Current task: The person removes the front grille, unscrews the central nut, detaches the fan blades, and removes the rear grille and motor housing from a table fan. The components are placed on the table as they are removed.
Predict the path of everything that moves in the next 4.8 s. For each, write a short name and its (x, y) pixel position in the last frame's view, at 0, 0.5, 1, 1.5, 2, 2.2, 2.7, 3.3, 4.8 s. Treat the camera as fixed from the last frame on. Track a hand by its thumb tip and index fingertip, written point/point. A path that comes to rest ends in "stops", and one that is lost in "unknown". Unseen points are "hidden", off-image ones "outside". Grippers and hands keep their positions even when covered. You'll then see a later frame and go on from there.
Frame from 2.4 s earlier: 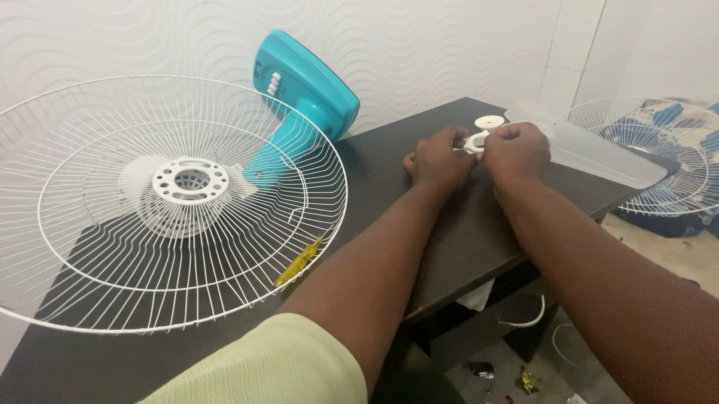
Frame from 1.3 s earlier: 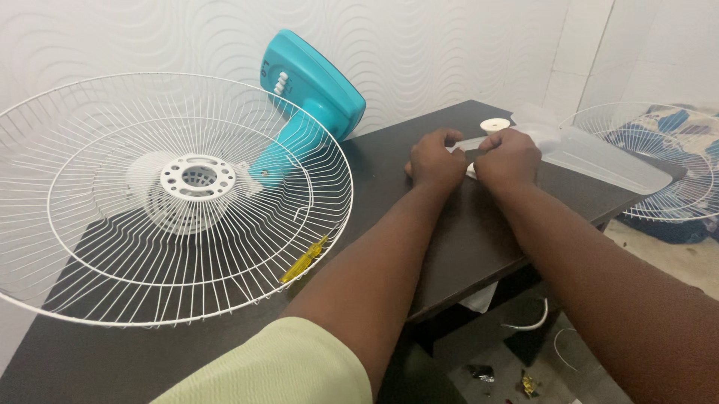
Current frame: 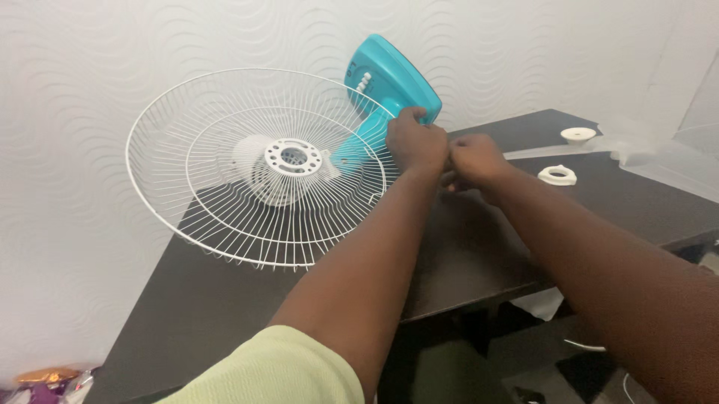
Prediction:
white wire rear fan grille: (288, 160) (279, 162) (311, 149) (353, 150) (372, 140) (387, 136) (479, 119) (561, 113) (593, 129)
yellow screwdriver: hidden hidden (424, 232) (474, 220) (501, 216) (521, 213) (584, 200) (611, 190) (603, 157)
left hand: (427, 126)/(420, 111) (402, 142)/(392, 139) (439, 124)/(428, 120) (486, 127)/(469, 116) (492, 123)/(493, 111) (499, 122)/(504, 108) (479, 112)/(485, 101) (566, 140)/(556, 139) (593, 145)/(582, 152)
right hand: (441, 146)/(437, 162) (397, 162)/(395, 170) (439, 140)/(431, 147) (489, 124)/(481, 133) (520, 122)/(507, 129) (541, 116)/(532, 122) (653, 118)/(641, 127) (680, 168)/outside outside

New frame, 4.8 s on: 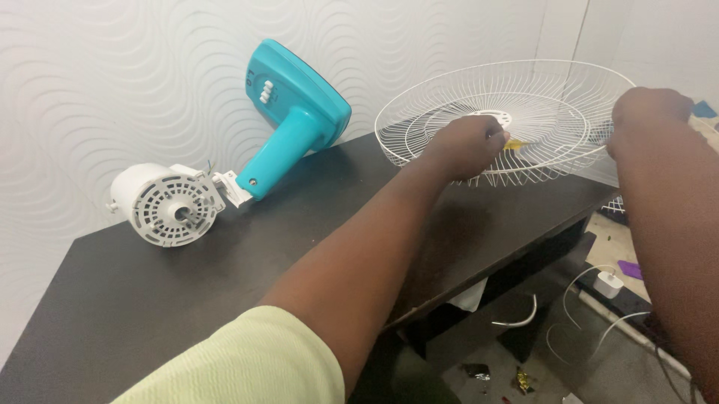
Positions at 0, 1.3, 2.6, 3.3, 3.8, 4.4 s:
white wire rear fan grille: (497, 121) (372, 144) stops
yellow screwdriver: (512, 145) (436, 95) hidden (239, 166) (259, 158) (265, 159)
teal fan base and stand: (293, 113) (293, 113) (293, 113) (293, 113) (293, 113) (272, 124)
left hand: (501, 136)/(494, 143) (422, 95)/(422, 94) (235, 174)/(233, 169) (181, 181)/(178, 161) (141, 198)/(114, 189) (144, 200)/(130, 208)
right hand: (621, 144)/(640, 130) (508, 84)/(529, 70) (241, 156)/(257, 169) (244, 167)/(250, 173) (250, 165)/(257, 176) (240, 181)/(256, 181)

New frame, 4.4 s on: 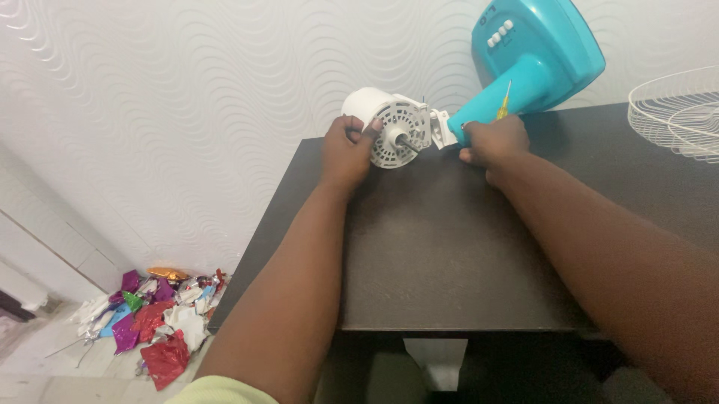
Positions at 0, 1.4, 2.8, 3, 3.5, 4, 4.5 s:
yellow screwdriver: (503, 108) (530, 107) (505, 112) (529, 99) hidden hidden hidden
teal fan base and stand: (530, 67) (526, 70) (514, 70) (514, 67) (536, 58) (557, 62) (551, 58)
white fan motor housing: (388, 127) (390, 131) (389, 133) (391, 131) (381, 135) (370, 141) (370, 143)
left hand: (380, 122)/(364, 127) (381, 135)/(370, 133) (383, 145)/(369, 144) (383, 143)/(370, 139) (368, 146)/(357, 141) (348, 157)/(334, 148) (345, 156)/(336, 150)
right hand: (467, 126)/(480, 131) (484, 114)/(497, 118) (502, 71)/(502, 97) (478, 91)/(486, 94) (487, 102)/(493, 108) (515, 90)/(513, 95) (549, 98)/(521, 101)

